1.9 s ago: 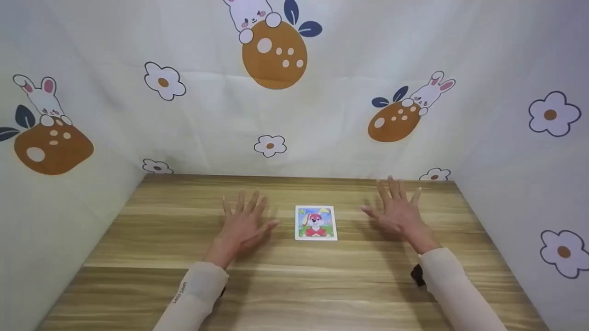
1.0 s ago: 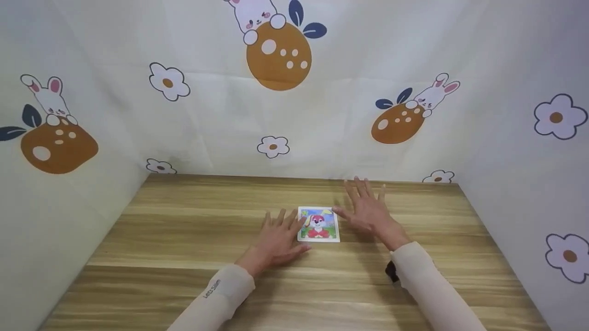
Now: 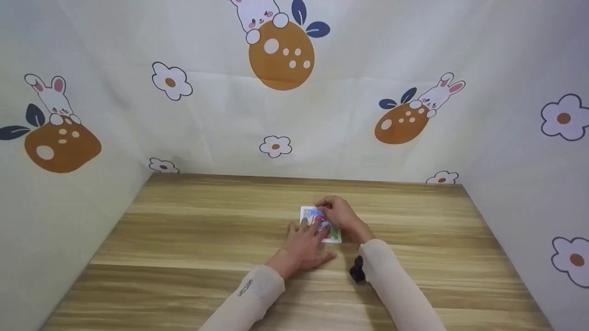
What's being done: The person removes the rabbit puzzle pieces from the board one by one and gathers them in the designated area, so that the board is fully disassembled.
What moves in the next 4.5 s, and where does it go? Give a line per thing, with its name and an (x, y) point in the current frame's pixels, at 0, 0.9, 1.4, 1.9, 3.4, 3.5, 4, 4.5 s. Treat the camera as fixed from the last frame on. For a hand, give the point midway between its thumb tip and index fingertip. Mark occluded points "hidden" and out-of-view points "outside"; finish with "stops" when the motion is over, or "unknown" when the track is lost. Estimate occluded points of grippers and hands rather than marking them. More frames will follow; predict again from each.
green and blue corner puzzle piece: (309, 213) (309, 213) (309, 213) (307, 214) (307, 213) (307, 213) (320, 205) (335, 208)
right hand: (315, 210) (312, 212) (309, 212) (309, 211) (307, 211) (308, 210) (321, 201) (336, 203)

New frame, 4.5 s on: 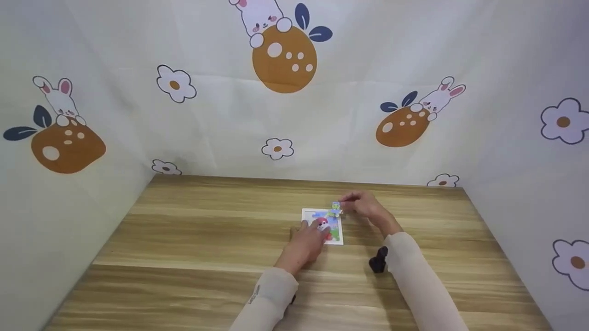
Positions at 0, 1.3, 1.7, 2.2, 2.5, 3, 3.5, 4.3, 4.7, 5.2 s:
green and blue corner puzzle piece: (336, 210) (351, 218) stops
left hand: (323, 237) (324, 236) (327, 236) (337, 243) stops
right hand: (338, 205) (351, 215) (349, 214) (337, 210) (327, 211) (315, 214) stops

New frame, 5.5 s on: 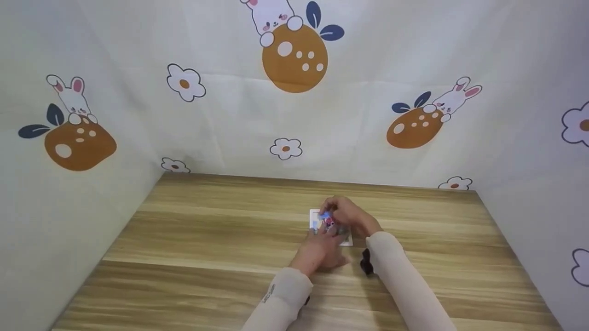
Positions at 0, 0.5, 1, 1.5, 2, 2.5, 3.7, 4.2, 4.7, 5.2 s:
blue puzzle piece with red rabbit head top: (327, 216) (330, 213) (348, 209) (367, 215) (375, 221) stops
right hand: (325, 218) (329, 213) (348, 208) (367, 214) (374, 221) (374, 222) (358, 211) (340, 218) (335, 221) (336, 222)

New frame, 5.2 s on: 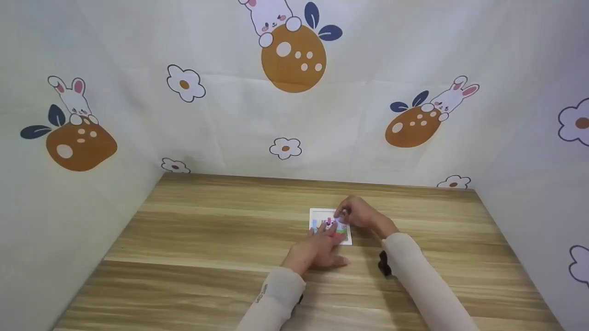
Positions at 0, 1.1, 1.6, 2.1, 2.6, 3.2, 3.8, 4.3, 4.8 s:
blue and yellow corner puzzle piece: (341, 218) (342, 217) (357, 213) (379, 214) (391, 220) stops
right hand: (336, 221) (342, 216) (355, 209) (379, 211) (390, 216) (389, 224) (389, 221) (366, 204) (335, 205)

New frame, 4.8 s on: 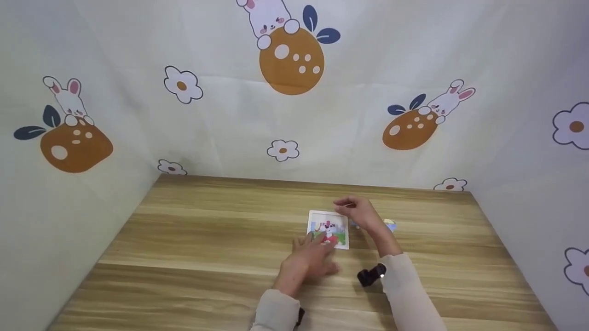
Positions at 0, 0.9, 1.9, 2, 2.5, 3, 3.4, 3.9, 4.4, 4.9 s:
blue puzzle piece with rabbit ear: (316, 227) (315, 227) (315, 227) (316, 226) (316, 220) (340, 214) (357, 222) (357, 232) stops
right hand: (333, 208) (319, 224) (318, 224) (317, 225) (319, 220) (341, 214) (358, 222) (358, 232) (359, 232) (355, 225)

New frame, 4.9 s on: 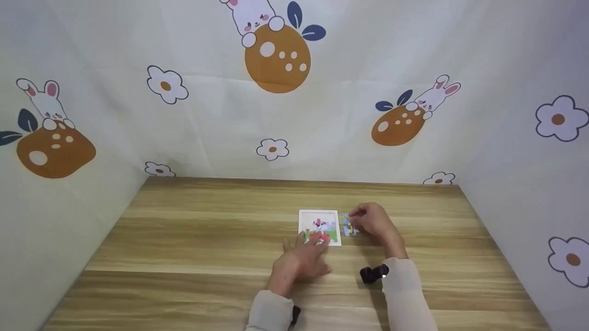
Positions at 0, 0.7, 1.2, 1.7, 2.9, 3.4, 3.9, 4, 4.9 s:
rabbit face puzzle piece: (319, 225) (319, 225) (321, 226) (321, 226) (321, 226) (321, 225) (319, 226) (323, 221) (365, 228)
right hand: (347, 222) (322, 219) (321, 223) (321, 224) (320, 222) (319, 221) (317, 220) (322, 215) (361, 223)

